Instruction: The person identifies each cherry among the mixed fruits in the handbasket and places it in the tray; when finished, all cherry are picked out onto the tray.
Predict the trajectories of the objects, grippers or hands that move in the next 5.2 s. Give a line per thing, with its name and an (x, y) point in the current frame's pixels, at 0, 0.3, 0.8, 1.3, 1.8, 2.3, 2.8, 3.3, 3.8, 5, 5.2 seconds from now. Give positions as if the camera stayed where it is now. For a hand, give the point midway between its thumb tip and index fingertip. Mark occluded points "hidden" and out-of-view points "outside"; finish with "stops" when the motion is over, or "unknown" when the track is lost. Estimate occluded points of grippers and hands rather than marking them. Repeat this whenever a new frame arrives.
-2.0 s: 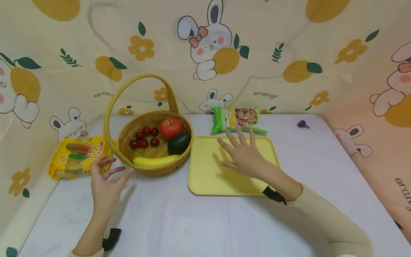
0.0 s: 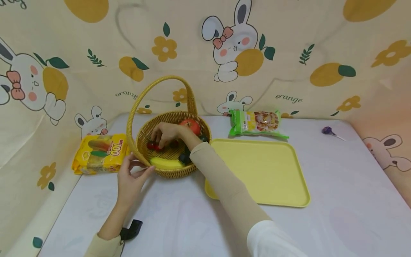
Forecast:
red cherry: (158, 147) (157, 152) (154, 150) (174, 118) (227, 124) (224, 140) (222, 146) stops
right hand: (160, 144) (160, 150) (156, 151) (174, 123) (227, 122) (226, 141) (223, 148) (222, 149) (222, 147) (213, 122) (179, 119)

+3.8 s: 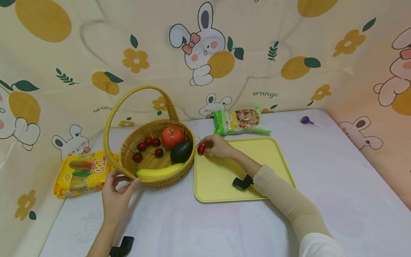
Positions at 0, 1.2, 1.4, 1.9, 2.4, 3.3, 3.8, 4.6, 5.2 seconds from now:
red cherry: (137, 157) (137, 157) (137, 157) (137, 157) (137, 159) (137, 160) (195, 118) (218, 145) (217, 147)
right hand: (206, 150) (193, 126) (158, 127) (132, 147) (135, 157) (141, 160) (195, 121) (219, 148) (219, 149)

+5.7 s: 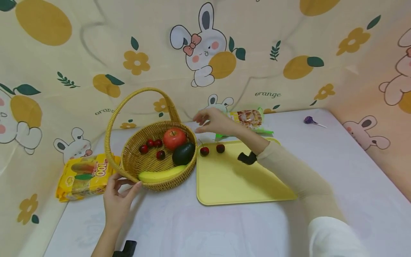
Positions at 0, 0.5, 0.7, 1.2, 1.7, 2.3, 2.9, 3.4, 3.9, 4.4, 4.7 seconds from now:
red cherry: (143, 149) (143, 149) (143, 149) (143, 149) (139, 164) (140, 165) (182, 130) (232, 139) (235, 144) stops
right hand: (197, 128) (139, 133) (139, 138) (140, 140) (137, 154) (141, 166) (184, 131) (234, 137) (238, 142) (238, 144) (237, 146)

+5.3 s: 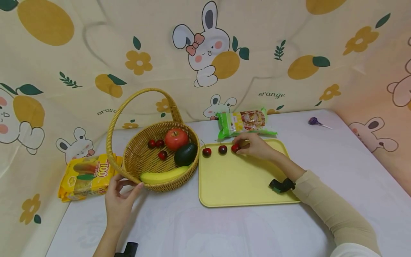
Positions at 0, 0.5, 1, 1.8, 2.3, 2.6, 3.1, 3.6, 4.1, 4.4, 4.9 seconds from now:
red cherry: (152, 144) (152, 144) (152, 144) (152, 144) (152, 144) (148, 146) (148, 154) (148, 162) (150, 168) (149, 169) (138, 157)
right hand: (238, 149) (239, 149) (239, 140) (146, 130) (138, 136) (141, 141) (146, 158) (152, 162) (154, 166) (153, 170) (142, 160)

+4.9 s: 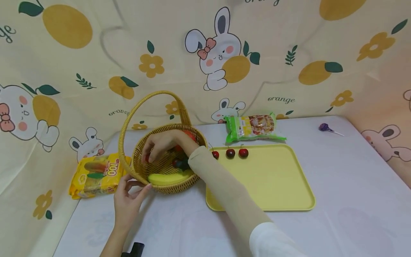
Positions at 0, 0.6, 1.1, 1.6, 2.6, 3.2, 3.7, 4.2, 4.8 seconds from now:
red cherry: (148, 158) (207, 138) (221, 168) (220, 175) stops
red cherry: (174, 160) (174, 160) (174, 160) (174, 160) (174, 160) (174, 160) (171, 168) hidden hidden
right hand: (151, 161) (205, 141) (222, 171) (222, 179) (146, 132) (159, 161) (161, 168) (163, 173) (167, 174)

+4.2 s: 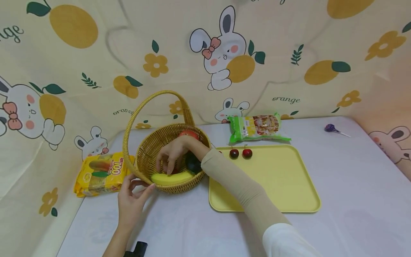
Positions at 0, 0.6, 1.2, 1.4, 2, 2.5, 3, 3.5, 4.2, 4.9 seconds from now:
red cherry: hidden hidden (169, 166) (167, 159) (192, 140) (241, 164) (239, 170) stops
red cherry: (174, 147) (174, 147) (174, 147) (174, 147) (174, 147) (174, 147) (174, 147) (174, 147) (174, 147) (169, 165)
right hand: (167, 173) (170, 173) (170, 170) (170, 164) (191, 140) (242, 166) (241, 174) (238, 166) (152, 138) (161, 157)

